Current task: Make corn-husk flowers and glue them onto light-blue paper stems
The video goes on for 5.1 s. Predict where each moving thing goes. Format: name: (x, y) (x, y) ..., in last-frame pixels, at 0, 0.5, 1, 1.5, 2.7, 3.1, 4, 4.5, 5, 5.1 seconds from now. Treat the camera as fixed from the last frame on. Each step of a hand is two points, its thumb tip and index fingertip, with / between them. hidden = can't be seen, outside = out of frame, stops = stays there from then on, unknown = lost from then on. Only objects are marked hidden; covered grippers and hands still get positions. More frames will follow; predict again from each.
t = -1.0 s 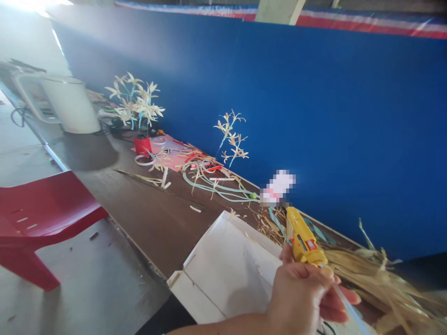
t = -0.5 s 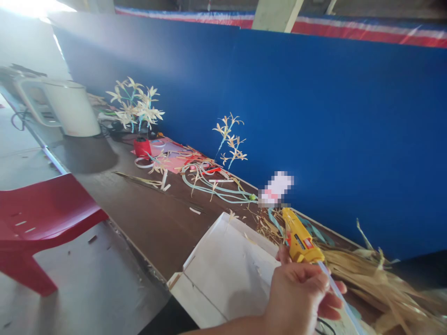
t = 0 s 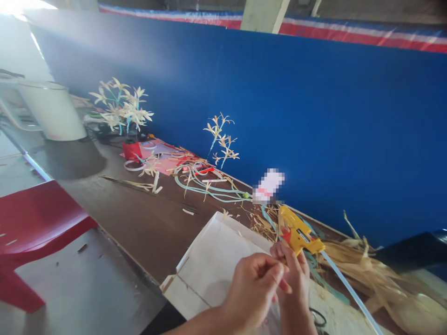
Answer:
yellow hot glue gun: (297, 233) (297, 233) (298, 234) (298, 233) (300, 234) (301, 234) (301, 236) (274, 235) (270, 236) (270, 236)
small corn-husk flower: (226, 214) (226, 214) (226, 214) (226, 214) (244, 222) (244, 225) (244, 213) (232, 203) stops
left hand: (282, 264)/(287, 276) (216, 232)/(219, 233) (224, 229)/(223, 226) (222, 224)/(220, 224) (238, 232)/(243, 233) (236, 233)/(239, 235) (251, 225)/(247, 224) (239, 212)/(239, 211) stops
right hand: (282, 243)/(282, 251) (283, 242)/(283, 234) (284, 242)/(282, 234) (284, 242)/(282, 239) (285, 242)/(284, 239) (287, 242)/(285, 235) (286, 243)/(285, 236) (263, 244)/(261, 242) (259, 243)/(257, 238) (258, 244)/(257, 238)

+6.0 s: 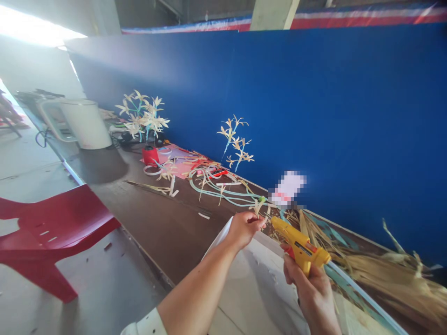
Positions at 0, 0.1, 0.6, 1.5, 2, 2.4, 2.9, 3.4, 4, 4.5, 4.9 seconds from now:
left hand: (265, 220)/(265, 225) (265, 220)/(265, 225) (260, 215)/(260, 218) stops
right hand: (287, 255)/(282, 249) (286, 255)/(282, 250) (284, 255)/(281, 248) (285, 255)/(280, 251) (284, 254)/(280, 252) (283, 255)/(280, 255) (283, 254)/(281, 258) (283, 254)/(282, 261) (283, 255)/(282, 263) (283, 254)/(281, 261) (283, 254)/(281, 257)

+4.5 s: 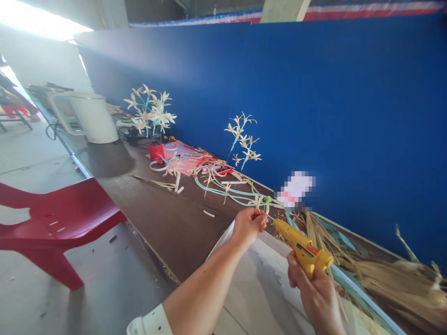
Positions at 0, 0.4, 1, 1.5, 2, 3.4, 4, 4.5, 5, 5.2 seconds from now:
yellow hot glue gun: (305, 248) (305, 248) (303, 249) (304, 248) (307, 249) (337, 253) (333, 253) stops
small corn-husk flower: (260, 205) (260, 205) (260, 205) (260, 205) (260, 206) (285, 230) (288, 229) (295, 237) stops
left hand: (267, 214)/(266, 218) (268, 215)/(267, 217) (267, 214)/(266, 217) (266, 215)/(266, 217) (264, 216)/(266, 217) (290, 239)/(292, 248) (292, 243)/(289, 242) (299, 245)/(294, 242) (302, 246)/(298, 240) (304, 246)/(297, 239)
right hand: (292, 257)/(289, 264) (292, 257)/(289, 260) (291, 257)/(287, 259) (291, 255)/(292, 273) (293, 256)/(291, 264) (313, 257)/(307, 266) (308, 258)/(304, 268) (310, 256)/(308, 271) (309, 257)/(306, 267) (312, 255)/(306, 252)

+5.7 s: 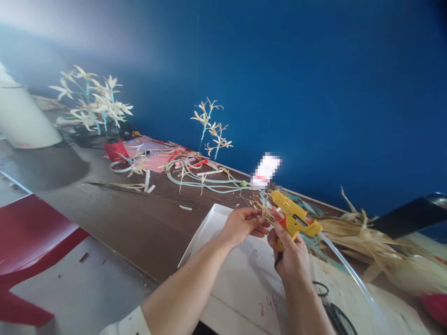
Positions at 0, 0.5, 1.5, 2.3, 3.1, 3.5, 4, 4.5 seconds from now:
yellow hot glue gun: (293, 216) (292, 216) (287, 219) (274, 222) stops
small corn-husk flower: (266, 213) (266, 214) (251, 200) (245, 194) stops
left hand: (271, 217)/(269, 214) (271, 219)/(269, 216) (253, 204)/(253, 206) (245, 198)/(246, 200) stops
right hand: (278, 224)/(274, 218) (277, 224)/(273, 218) (270, 226)/(269, 224) (261, 230)/(263, 239) stops

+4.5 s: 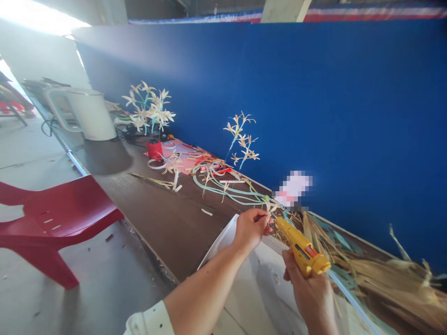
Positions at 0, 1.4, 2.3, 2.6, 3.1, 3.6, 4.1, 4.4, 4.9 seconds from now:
yellow hot glue gun: (302, 248) (303, 249) (301, 249) (300, 249) (307, 251) (310, 252) (302, 249) stops

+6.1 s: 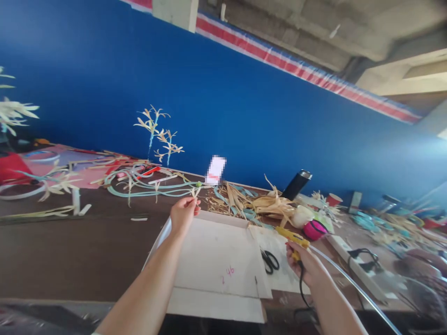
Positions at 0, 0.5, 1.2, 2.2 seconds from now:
yellow hot glue gun: (294, 242) (289, 238) (281, 234) (281, 234)
small corn-husk flower: (195, 194) (196, 194) (199, 195) (208, 196)
left hand: (197, 199)/(197, 199) (198, 200)/(198, 200) (200, 200)/(200, 201) (208, 203)/(210, 204)
right hand: (286, 241)/(290, 243) (288, 241)/(294, 247) (214, 191)/(213, 194) (213, 199)/(212, 200)

